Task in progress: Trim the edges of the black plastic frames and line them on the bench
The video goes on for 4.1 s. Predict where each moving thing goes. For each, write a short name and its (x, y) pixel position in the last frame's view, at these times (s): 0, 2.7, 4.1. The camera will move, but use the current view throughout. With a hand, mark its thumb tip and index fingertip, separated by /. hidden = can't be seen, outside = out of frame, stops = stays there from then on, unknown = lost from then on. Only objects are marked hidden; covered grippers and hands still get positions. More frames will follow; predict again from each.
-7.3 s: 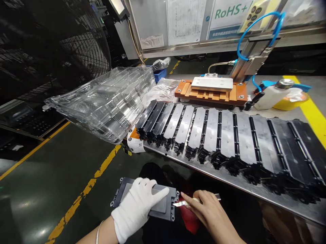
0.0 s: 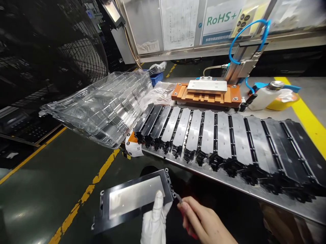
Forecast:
black plastic frame with silver panel: (135, 198) (139, 190) (140, 190)
slim metal trimming knife: (183, 205) (208, 194) (211, 198)
left hand: (162, 197)/(162, 190) (162, 196)/(163, 192) (166, 196)/(158, 182)
right hand: (183, 204)/(180, 214) (181, 214)/(187, 199) (182, 208)/(192, 204)

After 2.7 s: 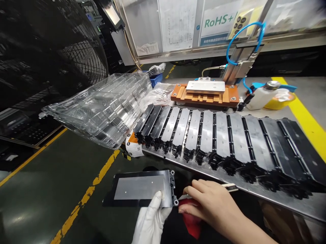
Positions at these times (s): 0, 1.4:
left hand: (162, 195)/(164, 190) (166, 194)/(159, 181)
right hand: (181, 211)/(187, 197) (182, 206)/(192, 202)

